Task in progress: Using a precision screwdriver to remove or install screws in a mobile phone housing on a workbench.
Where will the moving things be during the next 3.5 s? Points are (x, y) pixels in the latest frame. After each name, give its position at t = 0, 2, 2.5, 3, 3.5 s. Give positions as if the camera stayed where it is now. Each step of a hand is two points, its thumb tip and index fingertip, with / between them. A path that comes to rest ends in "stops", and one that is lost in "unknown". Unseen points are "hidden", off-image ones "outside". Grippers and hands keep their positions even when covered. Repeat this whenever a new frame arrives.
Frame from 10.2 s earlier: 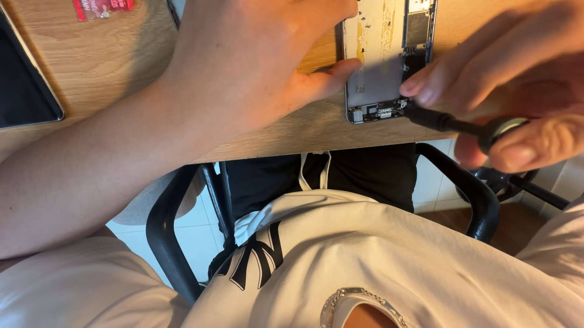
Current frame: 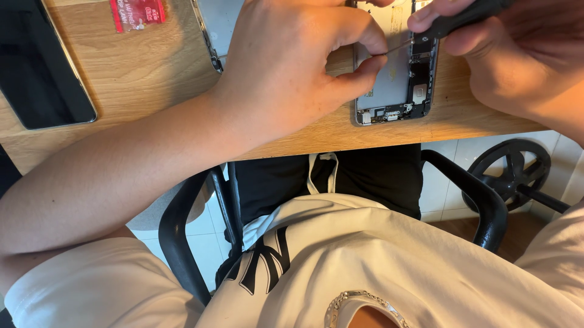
left hand: (371, 58)/(373, 55) (378, 54)/(369, 64) (382, 59)/(373, 67) (390, 63)/(382, 59) (397, 64)/(384, 58)

